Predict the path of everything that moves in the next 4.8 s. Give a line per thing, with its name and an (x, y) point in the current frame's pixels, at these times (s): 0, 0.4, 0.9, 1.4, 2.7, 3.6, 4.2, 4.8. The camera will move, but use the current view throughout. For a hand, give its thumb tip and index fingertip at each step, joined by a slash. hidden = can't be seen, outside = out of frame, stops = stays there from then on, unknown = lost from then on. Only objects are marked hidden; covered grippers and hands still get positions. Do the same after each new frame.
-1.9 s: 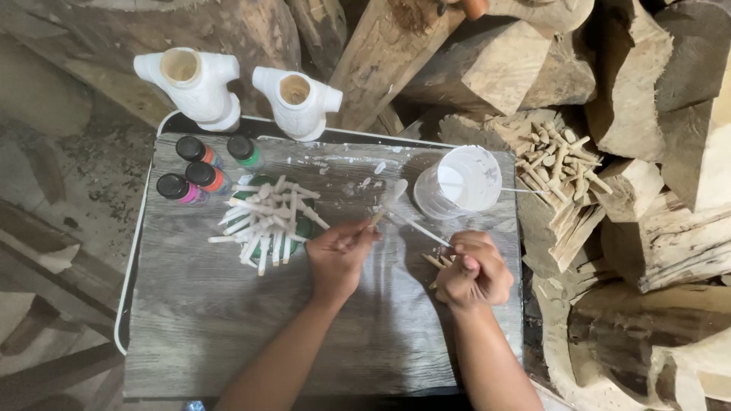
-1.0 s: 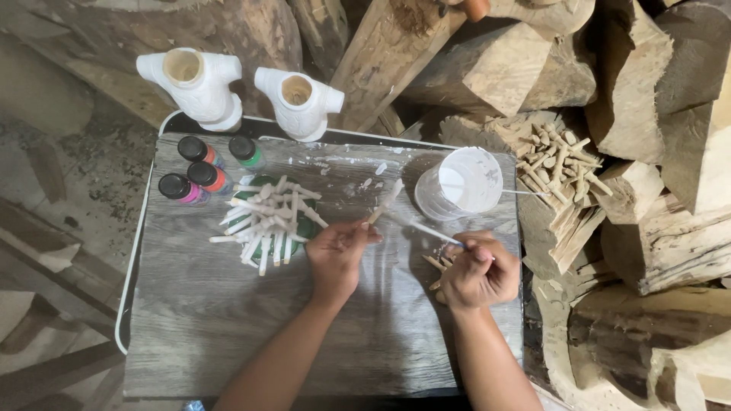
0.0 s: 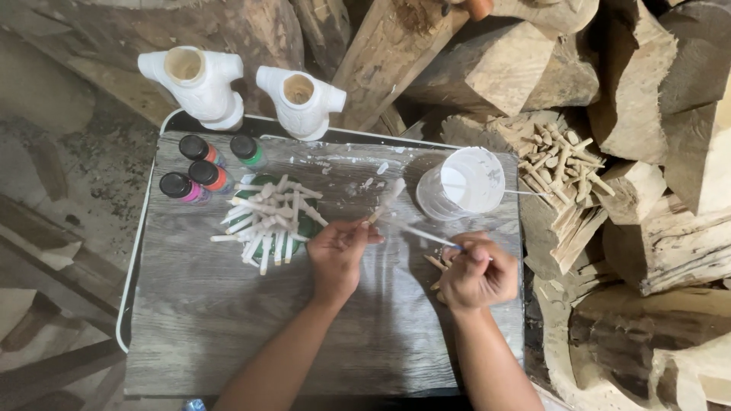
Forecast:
thin blue-handled paintbrush: (434, 237) (429, 233) (441, 229) (416, 237) (431, 233) (447, 237) (444, 230) (442, 227)
right hand: (488, 252)/(471, 253) (480, 247)/(466, 249) (492, 245)/(478, 245) (470, 250)/(458, 252) (485, 239)/(474, 241) (500, 246)/(482, 246) (494, 243)/(475, 247) (494, 240)/(478, 243)

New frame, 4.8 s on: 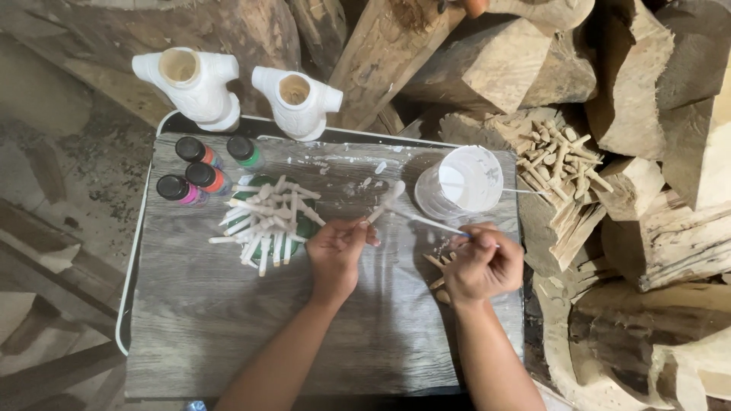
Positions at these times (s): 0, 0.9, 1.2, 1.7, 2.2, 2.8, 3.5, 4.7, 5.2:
thin blue-handled paintbrush: (440, 226) (447, 220) (439, 234) (439, 236) (438, 232) (424, 240) (422, 242) (433, 237) (434, 246)
left hand: (366, 225)/(366, 220) (364, 224)/(364, 219) (370, 226)/(369, 221) (373, 228)/(369, 223) (374, 230)/(368, 224) (372, 229)/(366, 223) (373, 232)/(367, 228) stops
right hand: (493, 238)/(477, 241) (502, 234)/(486, 235) (490, 244)/(475, 246) (502, 245)/(481, 253) (486, 241)/(471, 244) (476, 255)/(458, 259) (476, 261)/(461, 262) (476, 264)/(459, 260) (492, 279)/(468, 273)

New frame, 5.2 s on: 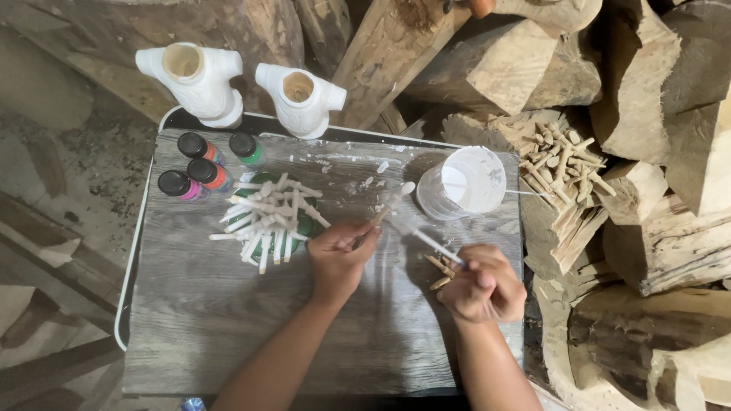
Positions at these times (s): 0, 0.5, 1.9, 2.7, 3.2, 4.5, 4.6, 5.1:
thin blue-handled paintbrush: (436, 247) (425, 250) (422, 251) (435, 240) (442, 244) (461, 232) (496, 226) (483, 201)
right hand: (494, 281)/(470, 274) (472, 283)/(455, 275) (462, 284)/(448, 278) (475, 273)/(459, 267) (495, 276)/(471, 266) (533, 272)/(514, 264) (560, 269)/(548, 261) (513, 194)/(502, 202)

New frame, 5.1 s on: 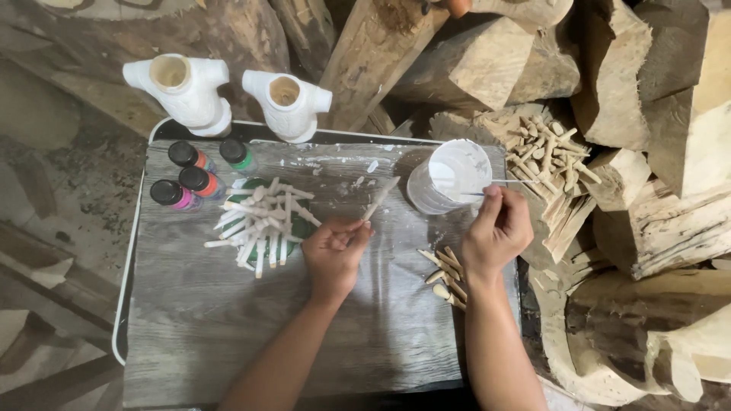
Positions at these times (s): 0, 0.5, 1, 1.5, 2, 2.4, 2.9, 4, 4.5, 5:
thin blue-handled paintbrush: (471, 194) (508, 198) (489, 179) (507, 204) (428, 217) (424, 219) (433, 217) (423, 222) (422, 224) (435, 215)
right hand: (498, 185)/(489, 194) (571, 222)/(552, 217) (537, 201)/(525, 196) (579, 225)/(558, 220) (498, 219)/(481, 218) (486, 223)/(471, 224) (500, 227)/(483, 225) (484, 228)/(469, 228) (489, 233)/(471, 232) (498, 229)/(483, 226)

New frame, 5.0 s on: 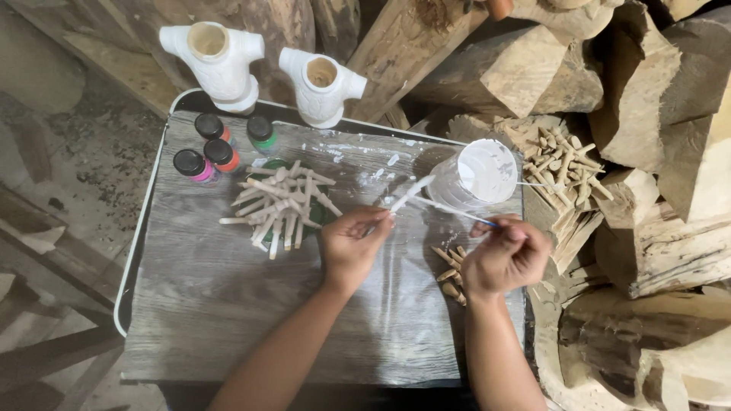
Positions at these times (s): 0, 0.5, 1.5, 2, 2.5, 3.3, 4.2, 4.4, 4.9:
thin blue-handled paintbrush: (460, 213) (446, 224) (441, 220) (446, 227) (430, 232) (435, 226) (438, 225) (444, 227) (446, 220)
left hand: (393, 221)/(386, 214) (393, 218)/(385, 211) (386, 215)/(380, 210) (383, 210)/(379, 210) (382, 211)/(379, 210) (383, 218)/(377, 208) (388, 220)/(381, 212) stops
right hand: (524, 233)/(507, 229) (508, 247)/(485, 244) (501, 242)/(481, 240) (502, 263)/(480, 255) (482, 267)/(466, 256) (495, 258)/(471, 250) (497, 254)/(474, 248) (512, 256)/(485, 248) (508, 248)/(483, 244)

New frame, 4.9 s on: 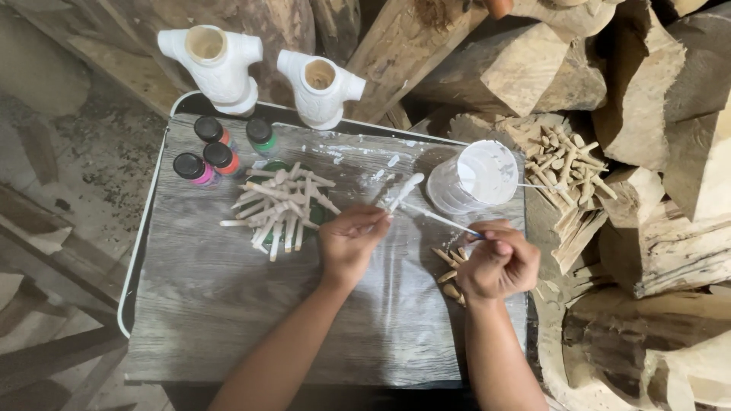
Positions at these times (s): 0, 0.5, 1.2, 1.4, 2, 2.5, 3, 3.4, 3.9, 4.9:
thin blue-handled paintbrush: (445, 221) (441, 226) (448, 222) (439, 232) (440, 233) (446, 228) (445, 226) (465, 215) (463, 218) (520, 172)
right hand: (507, 250)/(483, 245) (504, 245)/(480, 247) (511, 244)/(487, 243) (502, 254)/(476, 253) (497, 260)/(478, 254) (508, 255)/(485, 251) (509, 245)/(485, 247) (526, 227)/(508, 231) (527, 231)/(507, 233) (555, 223)/(546, 213)

